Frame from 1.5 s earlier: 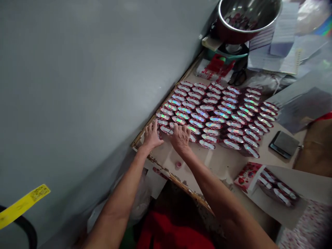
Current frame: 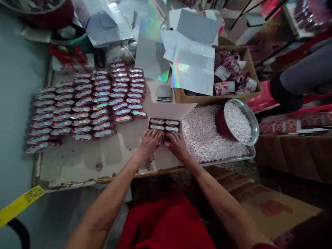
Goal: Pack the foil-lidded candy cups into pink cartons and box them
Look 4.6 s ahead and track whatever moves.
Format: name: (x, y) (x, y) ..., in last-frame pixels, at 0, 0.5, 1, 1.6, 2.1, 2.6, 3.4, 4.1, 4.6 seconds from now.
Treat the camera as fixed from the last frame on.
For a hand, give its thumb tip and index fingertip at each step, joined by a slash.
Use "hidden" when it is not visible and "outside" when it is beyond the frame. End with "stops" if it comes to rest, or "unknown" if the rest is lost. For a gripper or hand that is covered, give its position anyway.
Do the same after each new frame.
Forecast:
pink strawberry carton: (165, 129) (165, 133) (157, 145) (154, 149) (154, 149) (156, 146) (151, 140) (152, 140) (155, 140)
bunch of foil-lidded candy cups: (157, 124) (157, 124) (148, 139) (147, 144) (147, 144) hidden hidden hidden hidden
bunch of foil-lidded candy cups: (172, 126) (172, 126) (165, 137) (160, 143) (160, 143) hidden hidden hidden hidden
bunch of foil-lidded candy cups: (156, 136) (158, 139) (148, 154) (149, 157) (149, 157) hidden hidden hidden hidden
bunch of foil-lidded candy cups: (170, 138) (173, 139) (166, 151) (160, 158) (160, 158) hidden hidden hidden hidden
left hand: (158, 144)/(162, 133) (160, 144)/(158, 132) (139, 146)/(137, 141) (147, 154)/(142, 147) (141, 148)/(140, 139) (151, 156)/(151, 142) (170, 161)/(166, 155) (145, 153)/(140, 148) (149, 153)/(146, 148)
right hand: (169, 145)/(167, 135) (176, 139)/(180, 128) (177, 145)/(175, 134) (163, 152)/(166, 141) (168, 143)/(165, 134) (155, 163)/(150, 147) (153, 153)/(150, 134) (156, 154)/(150, 140) (159, 153)/(152, 141)

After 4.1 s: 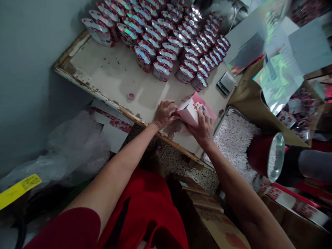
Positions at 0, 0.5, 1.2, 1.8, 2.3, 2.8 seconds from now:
pink strawberry carton: (195, 111) (198, 113) (204, 117) (203, 118) (205, 116) (292, 245)
left hand: (182, 117)/(178, 109) (187, 119)/(187, 114) (189, 117)/(193, 114) (194, 120)/(196, 108) (208, 116)/(203, 114) unknown
right hand: (190, 125)/(200, 108) (193, 127)/(204, 110) (197, 128)/(201, 112) (192, 134)/(199, 123) (201, 130)/(203, 130) outside

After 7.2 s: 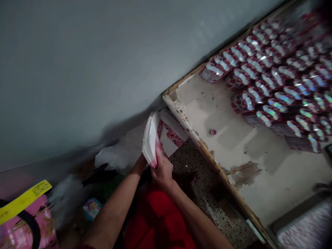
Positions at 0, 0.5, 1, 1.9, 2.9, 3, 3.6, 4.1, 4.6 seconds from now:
pink strawberry carton: hidden hidden hidden hidden hidden hidden (298, 191) (254, 174) (252, 168)
stack of flat pink carton blanks: (151, 140) (209, 209) hidden outside outside stops
right hand: (154, 165)/(156, 151) outside unknown

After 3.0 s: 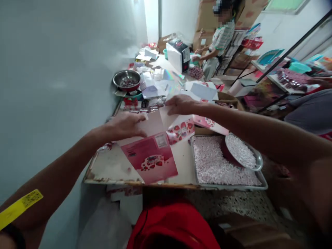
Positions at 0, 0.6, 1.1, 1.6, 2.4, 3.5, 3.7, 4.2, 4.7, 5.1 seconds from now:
pink strawberry carton: (156, 145) (148, 171) (150, 175) (150, 173) (151, 178) (155, 177) (156, 178) (156, 179) (156, 185) (156, 189)
left hand: (147, 132)/(144, 127) (157, 184)/(155, 186) (151, 181)/(149, 179) (137, 176)/(140, 172) (138, 175)/(140, 173) (142, 175)/(143, 172) (151, 175)/(145, 168) (146, 173)/(146, 167) (142, 177)/(142, 176) (143, 179)/(141, 179)
right hand: (170, 117)/(166, 114) (145, 160)/(144, 162) (164, 179)/(165, 169) (155, 181)/(154, 175) (161, 174)/(152, 174) (148, 176)/(150, 162) (148, 167)/(149, 162) (154, 176)/(152, 163) (159, 183)/(155, 169) (158, 190)/(156, 175)

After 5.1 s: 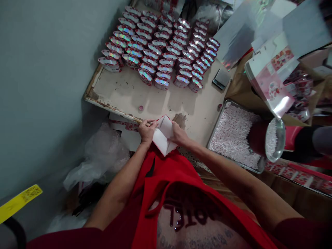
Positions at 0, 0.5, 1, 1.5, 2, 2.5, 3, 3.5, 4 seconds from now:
pink strawberry carton: (165, 136) (167, 139) (214, 108) (205, 111) stops
bunch of foil-lidded candy cups: (147, 73) (147, 73) (147, 73) (147, 73) (147, 76) (150, 76) (200, 106) (204, 104) (201, 101)
bunch of foil-lidded candy cups: (163, 80) (163, 80) (163, 80) (163, 80) (158, 82) (161, 86) (207, 113) (212, 111) (212, 110)
bunch of foil-lidded candy cups: hidden hidden hidden hidden hidden hidden hidden (118, 48) (111, 55)
left hand: (157, 122)/(154, 121) (155, 122)/(151, 124) (195, 101)/(189, 90) (172, 107)/(178, 95) (142, 79)/(148, 72) (156, 80)/(150, 70) (199, 109)/(206, 100) (192, 105)/(200, 95) (107, 66)/(111, 54)
right hand: (169, 137)/(171, 123) (178, 136)/(171, 129) (215, 150)/(210, 136) (188, 132)/(183, 122) (157, 86)/(163, 74) (159, 91)/(168, 81) (208, 114)/(214, 105) (209, 108)/(213, 104) (133, 71)/(140, 54)

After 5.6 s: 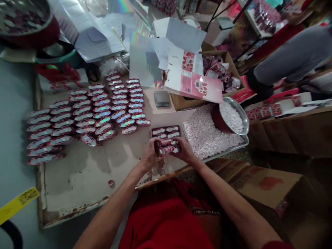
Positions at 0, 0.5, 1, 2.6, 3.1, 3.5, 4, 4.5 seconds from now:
pink strawberry carton: (167, 137) (167, 137) (168, 138) (165, 154) (167, 149) stops
left hand: (164, 153)/(158, 140) (160, 152)/(165, 140) (157, 140)/(151, 131) unknown
right hand: (171, 152)/(173, 140) (176, 148)/(174, 137) (183, 136)/(183, 127) (175, 160)/(173, 154) (163, 165)/(161, 146) unknown

